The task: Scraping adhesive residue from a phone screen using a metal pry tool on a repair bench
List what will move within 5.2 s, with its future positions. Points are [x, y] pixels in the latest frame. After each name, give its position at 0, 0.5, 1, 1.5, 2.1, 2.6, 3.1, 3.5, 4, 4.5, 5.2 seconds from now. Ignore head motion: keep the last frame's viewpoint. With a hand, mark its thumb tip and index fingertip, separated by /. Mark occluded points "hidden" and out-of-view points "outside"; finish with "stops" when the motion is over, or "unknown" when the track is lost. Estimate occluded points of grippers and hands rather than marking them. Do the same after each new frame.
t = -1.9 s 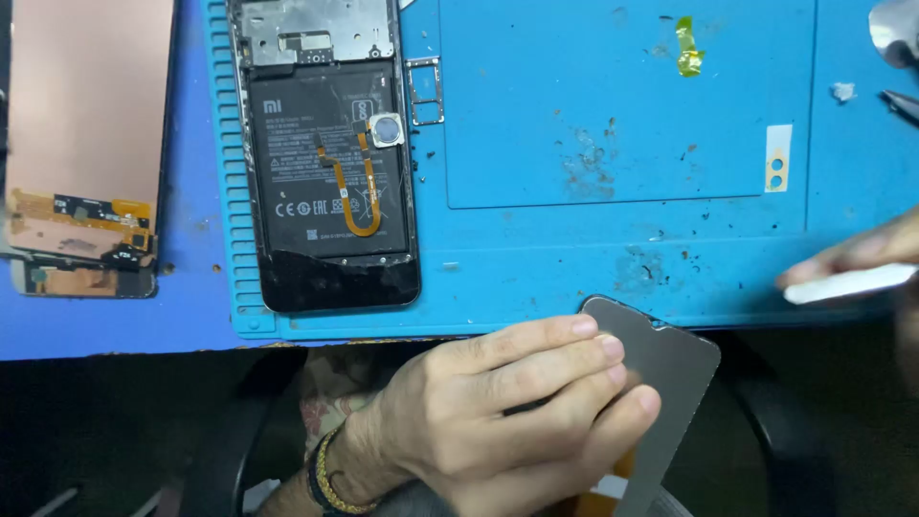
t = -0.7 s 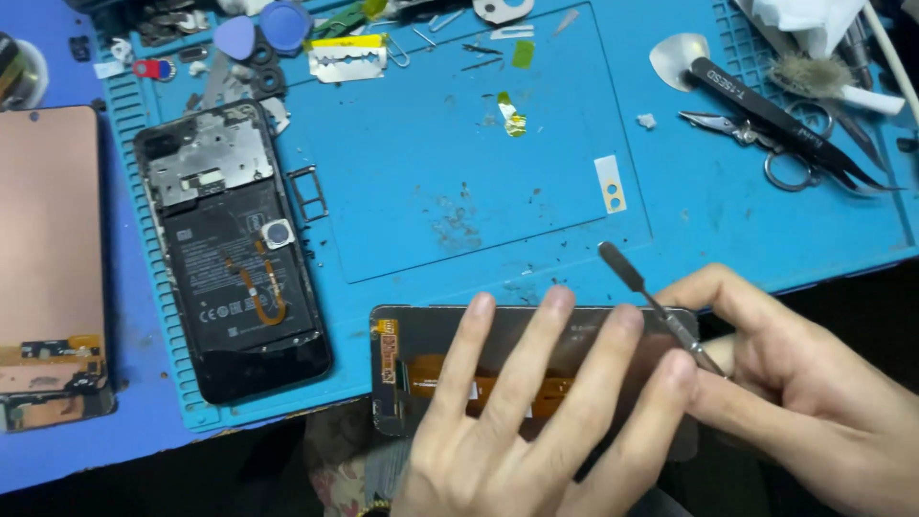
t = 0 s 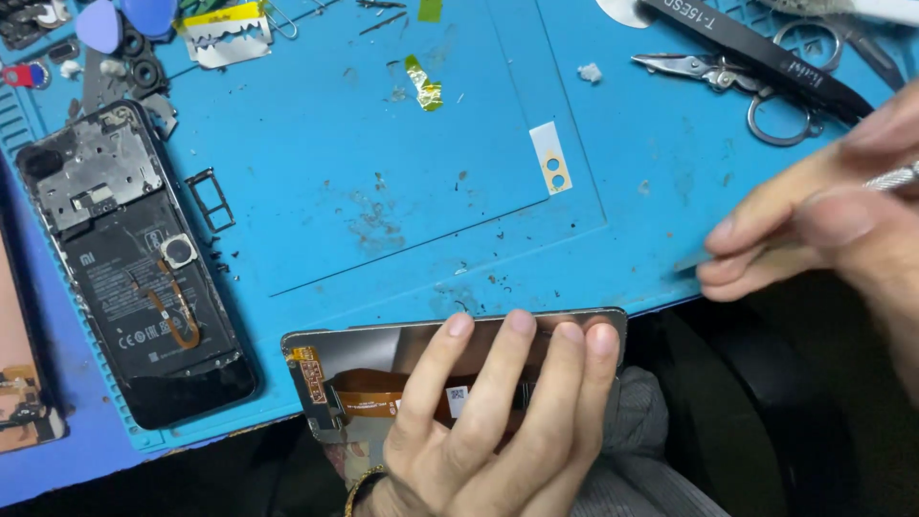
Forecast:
phone screen with silver back and orange flex cable: [457, 391] [461, 376] [457, 373] [458, 373] [458, 380] [454, 385] [452, 377] [449, 375] stops
metal pry tool: [883, 184] [815, 334] [808, 368] [790, 360] [846, 351] [821, 265] [803, 276] [751, 264] [793, 263] [771, 270] [756, 272]
left hand: [604, 334]/[607, 333] [603, 340]/[608, 329] [599, 341]/[606, 333] [596, 346]/[608, 332] [606, 337]/[610, 335] [606, 353]/[606, 344] [601, 352]/[598, 344] [595, 353]/[592, 342] [592, 350]/[586, 343] [593, 354]/[590, 340] [588, 359]/[590, 342]
right hand: [803, 203]/[749, 216] [835, 386]/[804, 339] [775, 379]/[730, 333] [793, 381]/[734, 337] [800, 374]/[779, 342] [784, 269]/[757, 225] [740, 297]/[688, 287] [674, 267]/[664, 274] [724, 263]/[701, 273] [694, 273]/[679, 278] [689, 277]/[673, 283]

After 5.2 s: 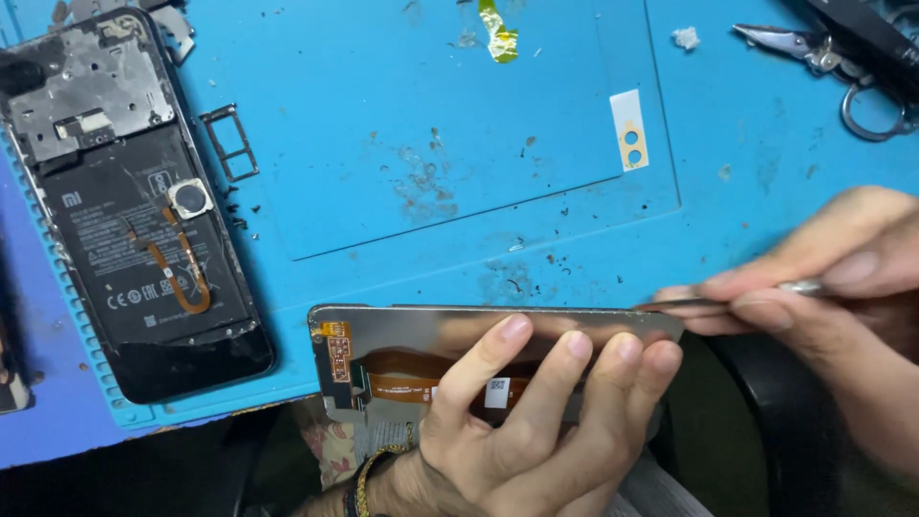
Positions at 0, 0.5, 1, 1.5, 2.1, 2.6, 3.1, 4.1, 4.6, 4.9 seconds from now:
metal pry tool: [821, 289] [793, 289] [835, 293] [840, 294] [792, 266] [748, 243] [798, 267] [730, 253] [737, 237] [713, 235]
left hand: [659, 369]/[668, 352] [654, 369]/[664, 355] [654, 372]/[663, 356] [645, 388]/[665, 357] [620, 408]/[653, 364] [618, 412]/[644, 362] [610, 397]/[630, 361] [626, 386]/[626, 374] [610, 399]/[617, 369] [613, 390]/[620, 367]
right hand: [746, 289]/[726, 293] [757, 289]/[738, 291] [734, 287]/[716, 288] [749, 289]/[726, 295] [702, 271]/[666, 278] [667, 252]/[652, 274] [702, 278]/[688, 295] [669, 270]/[629, 281] [646, 252]/[615, 286] [643, 258]/[605, 283]

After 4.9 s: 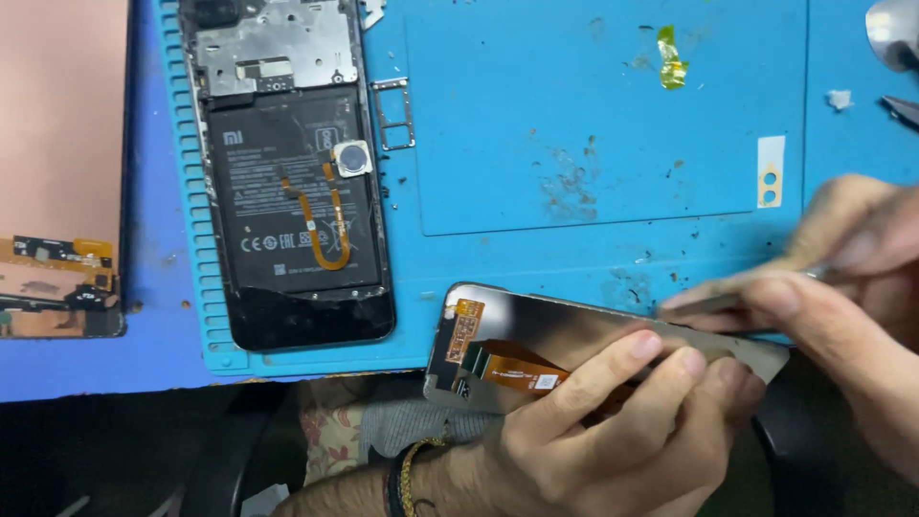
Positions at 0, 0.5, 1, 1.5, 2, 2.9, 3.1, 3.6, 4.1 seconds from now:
metal pry tool: [833, 269] [878, 290] [817, 270] [816, 266] [846, 269] [796, 250] [824, 264] [808, 252] [785, 245]
left hand: [737, 396]/[744, 376] [728, 408]/[743, 371] [739, 390]/[734, 375] [753, 396]/[729, 387] [753, 392]/[732, 387] [740, 391]/[724, 386] [742, 397]/[728, 383] stops
right hand: [757, 280]/[701, 300] [804, 285]/[796, 315] [780, 291]/[734, 309] [766, 282]/[700, 302] [740, 268]/[712, 298] [745, 257]/[723, 290] [724, 255]/[749, 265] [728, 257]/[801, 212] [737, 257]/[815, 230]

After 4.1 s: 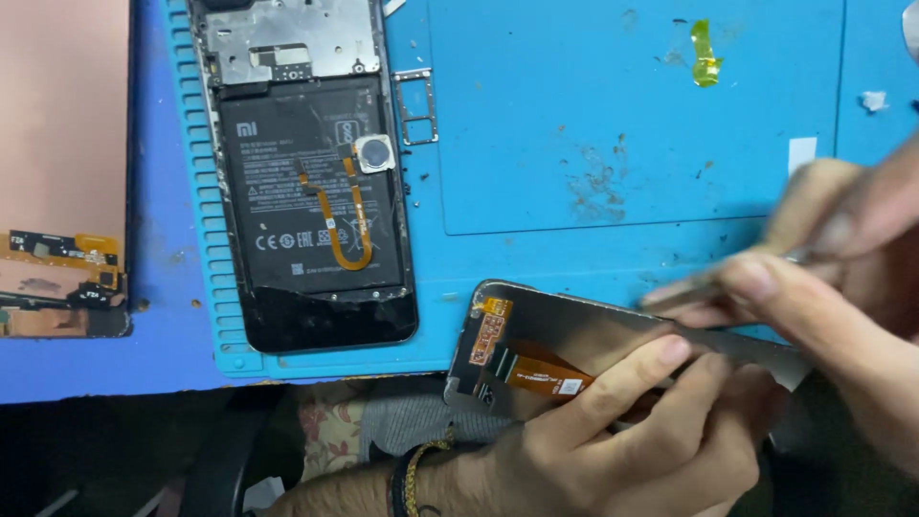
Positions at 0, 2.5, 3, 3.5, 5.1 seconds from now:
phone screen with silver back and orange flex cable: [626, 385] [718, 409] [720, 403] [712, 404] [728, 404]
metal pry tool: [813, 254] outside [914, 318] [907, 308] [866, 314]
left hand: [753, 411]/[755, 387] [770, 425]/[779, 404] [762, 421]/[787, 397] [760, 409]/[768, 391] [761, 417]/[782, 413]
right hand: [763, 265]/[844, 239] [843, 321]/[866, 317] unknown

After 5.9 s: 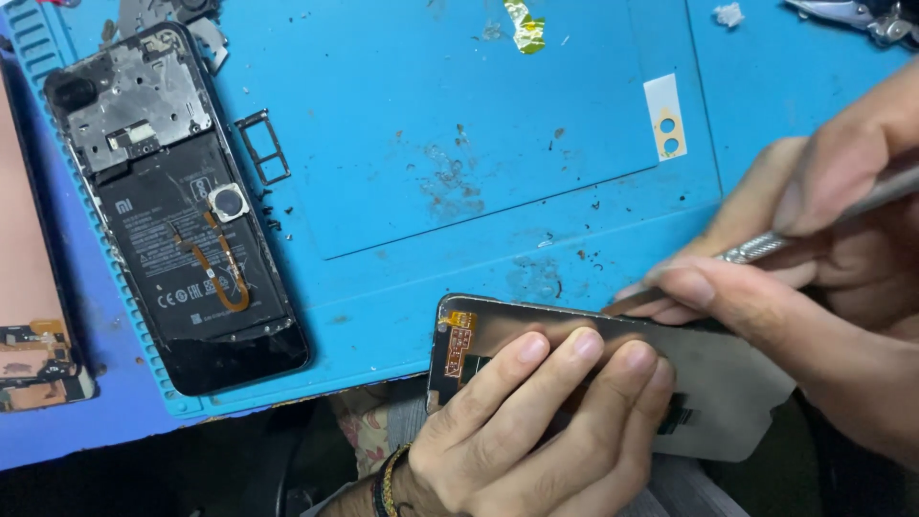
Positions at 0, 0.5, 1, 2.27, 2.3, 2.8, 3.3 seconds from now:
metal pry tool: [768, 244] [815, 249] [842, 262] hidden hidden hidden [836, 267]
right hand: [689, 271]/[651, 290] [756, 289]/[790, 283] [785, 284]/[779, 309] unknown

